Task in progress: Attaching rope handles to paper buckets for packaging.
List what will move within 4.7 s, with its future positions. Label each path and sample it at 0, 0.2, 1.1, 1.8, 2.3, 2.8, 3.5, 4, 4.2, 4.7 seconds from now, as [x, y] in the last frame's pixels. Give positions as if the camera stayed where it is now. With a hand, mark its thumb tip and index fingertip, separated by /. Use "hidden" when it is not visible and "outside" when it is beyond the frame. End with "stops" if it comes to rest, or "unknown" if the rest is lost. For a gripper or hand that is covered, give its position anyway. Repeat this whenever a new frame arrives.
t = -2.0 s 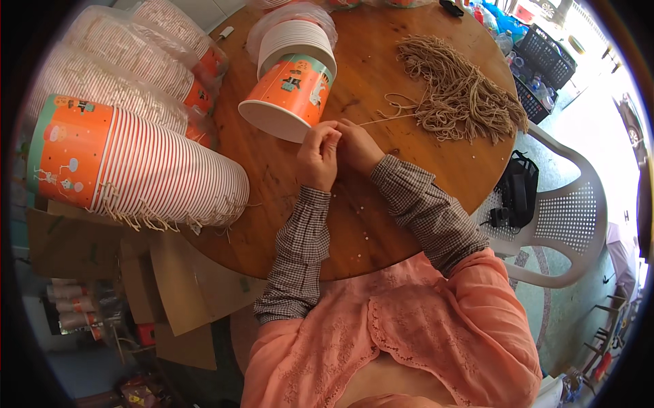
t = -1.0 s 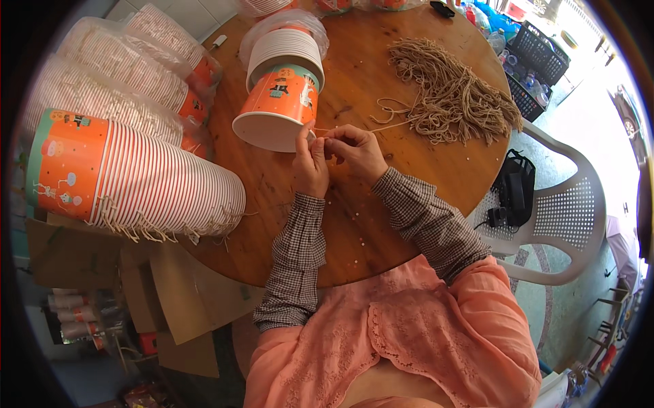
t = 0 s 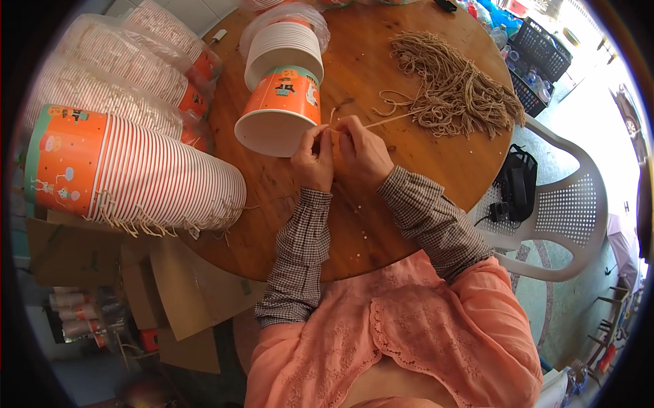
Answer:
piece of jute twine: [366, 126] [365, 124] [358, 125] [356, 133] [358, 132] [359, 138] [357, 133] [353, 135] [351, 132] [353, 128]
left hand: [329, 131]/[328, 126] [335, 133]/[335, 128] [336, 129]/[335, 124] [336, 133]/[342, 131] [332, 131]/[340, 131] [331, 129]/[332, 128] [333, 133]/[336, 130] [328, 134]/[335, 130] [327, 134]/[333, 129] [328, 132]/[330, 128]
right hand: [343, 135]/[344, 127] [343, 137]/[344, 127] [351, 123]/[355, 121] [343, 136]/[345, 131] [344, 133]/[343, 127] [347, 134]/[352, 130] [347, 132]/[350, 127] [351, 121]/[349, 120] [345, 130]/[342, 124] [350, 127]/[353, 122]

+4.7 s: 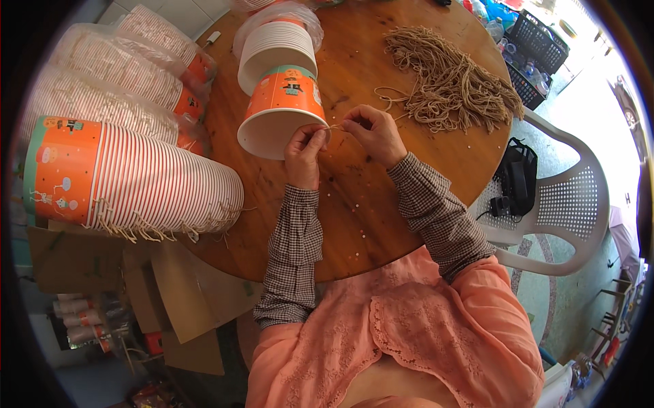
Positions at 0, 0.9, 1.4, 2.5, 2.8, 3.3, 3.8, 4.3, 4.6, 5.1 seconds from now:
orange Halloween paper bucket: [283, 111] [273, 113] [272, 115] [280, 110] [316, 92] [303, 130] [300, 112] [325, 88] stops
piece of jute twine: [348, 126] [345, 134] [344, 139] [322, 203] [335, 187] [327, 138] [324, 109] [321, 133] [324, 135] [322, 142]
left hand: [323, 131]/[325, 128] [295, 126]/[299, 125] [316, 129]/[327, 131] [316, 131]/[327, 131] [294, 129]/[289, 122] [265, 132]/[260, 125] [293, 134]/[278, 118] [304, 131]/[323, 127] [311, 130]/[320, 136] [314, 134]/[312, 136]
right hand: [346, 125]/[348, 120] [337, 132]/[339, 133] [335, 135]/[335, 131] [326, 236]/[317, 232] [353, 198]/[338, 200] [368, 118]/[362, 110] [343, 99]/[338, 100] [345, 107]/[341, 110] [343, 111]/[339, 112] [330, 132]/[329, 130]

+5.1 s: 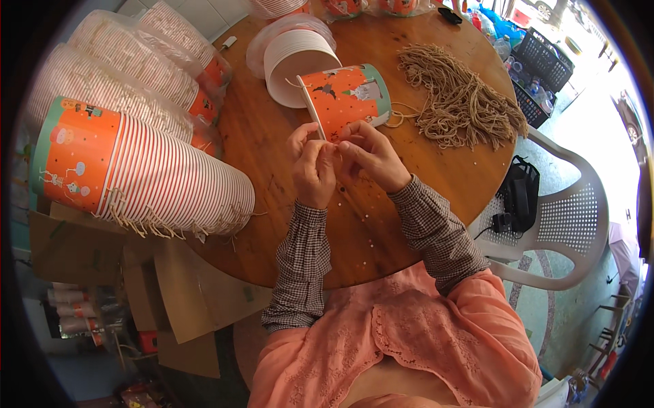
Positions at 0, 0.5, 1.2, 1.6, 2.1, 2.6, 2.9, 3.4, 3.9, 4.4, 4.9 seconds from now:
piece of jute twine: [338, 152] [336, 146] [346, 134] [350, 144] [342, 151] [344, 147] [349, 142] [348, 137] [347, 138] [342, 147] [344, 146]
left hand: [332, 144]/[329, 146] [334, 141]/[328, 142] [331, 147]/[327, 137] [341, 143]/[336, 137] [329, 137]/[329, 137] [326, 137]/[327, 138] [333, 140]/[331, 131] [332, 140]/[328, 131] [324, 143]/[323, 135] [335, 141]/[333, 149] [341, 142]/[335, 144]
right hand: [347, 143]/[346, 142] [344, 145]/[345, 143] [352, 136]/[354, 136] [360, 140]/[363, 137] [356, 144]/[360, 140] [355, 143]/[358, 139] [363, 135]/[361, 132] [359, 139]/[357, 135] [356, 141]/[356, 137] [352, 148]/[353, 143] [352, 147]/[355, 143]

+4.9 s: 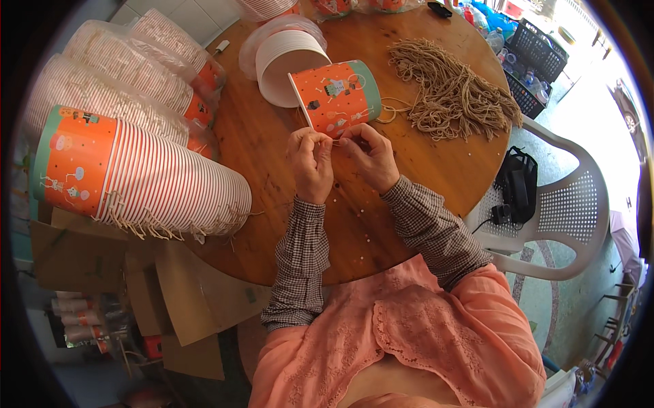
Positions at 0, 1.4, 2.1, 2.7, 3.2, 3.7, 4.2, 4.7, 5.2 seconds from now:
orange Halloween paper bucket: [335, 98] [336, 101] [332, 101] [329, 99] [329, 100] [319, 108] [292, 113] [295, 116] [292, 131]
piece of jute twine: [336, 142] [337, 135] [337, 138] [339, 140] [338, 139] [333, 132] [345, 119] [341, 127] [347, 134]
left hand: [333, 138]/[327, 140] [315, 135]/[306, 121] [335, 141]/[329, 128] [336, 141]/[331, 137] [335, 140]/[334, 137] [320, 139]/[317, 138] [345, 121]/[340, 116] [342, 130]/[337, 121] [352, 141]/[344, 118]
right hand: [345, 142]/[347, 138] [344, 135]/[347, 131] [346, 137]/[348, 132] [347, 140]/[348, 132] [347, 140]/[348, 133] [344, 139]/[347, 130] [347, 143]/[344, 139] [349, 130]/[343, 127] [355, 126]/[350, 126]

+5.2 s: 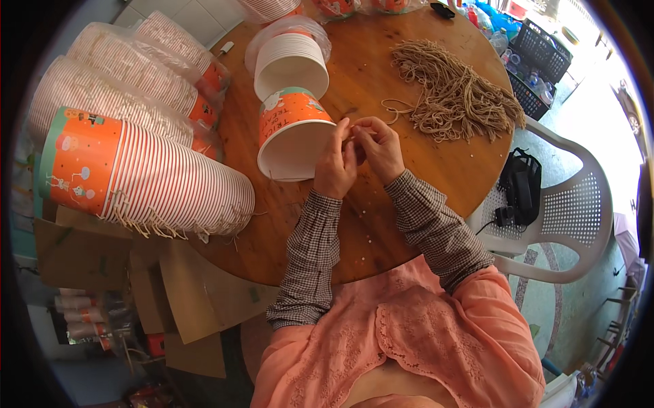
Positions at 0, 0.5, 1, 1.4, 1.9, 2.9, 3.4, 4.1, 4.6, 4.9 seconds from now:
orange Halloween paper bucket: [294, 133] [306, 133] [299, 140] [300, 141] [303, 148] [300, 152] [301, 152] [308, 162] [307, 161] [320, 160]
left hand: [354, 142]/[346, 120] [342, 150]/[333, 142] [334, 132]/[347, 133] [334, 132]/[346, 132] [338, 135]/[345, 133] [339, 141]/[342, 138] [340, 141]/[346, 135] [349, 143]/[350, 135] [353, 147]/[351, 134] [340, 138]/[340, 117]
right hand: [357, 127]/[352, 128] [363, 124]/[358, 123] [350, 139]/[346, 137] [349, 145]/[344, 140] [354, 152]/[350, 147] [360, 138]/[363, 132] [364, 136]/[361, 137] [358, 144]/[359, 142] [363, 134]/[360, 141] [363, 130]/[362, 136]

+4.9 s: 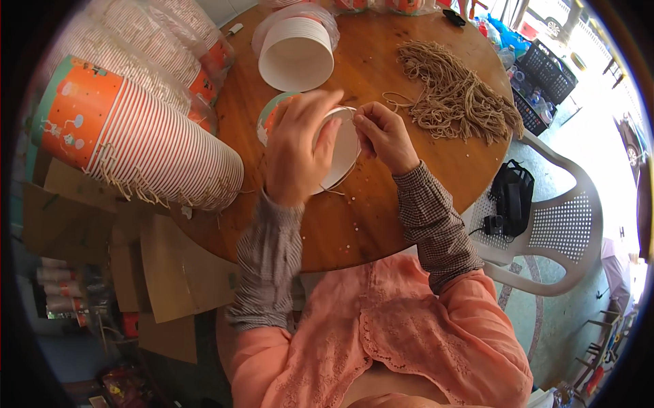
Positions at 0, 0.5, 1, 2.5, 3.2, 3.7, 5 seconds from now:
orange Halloween paper bucket: [312, 141] [318, 152] [323, 162] [346, 146] [336, 143] [338, 142] [336, 138]
piece of jute twine: [355, 114] [316, 86] [264, 148] [315, 159] [316, 151] [323, 156] [310, 170]
left hand: [335, 116]/[338, 95] [310, 107]/[313, 90] [274, 144]/[270, 134] [318, 165]/[326, 163] [315, 161]/[324, 165] [329, 175]/[339, 189] [297, 156]/[327, 160]
right hand: [359, 115]/[357, 121] [333, 76]/[334, 74] [264, 141]/[255, 129] [321, 146]/[322, 142] [333, 150]/[320, 135] [329, 140]/[325, 130] [322, 172]/[322, 158]

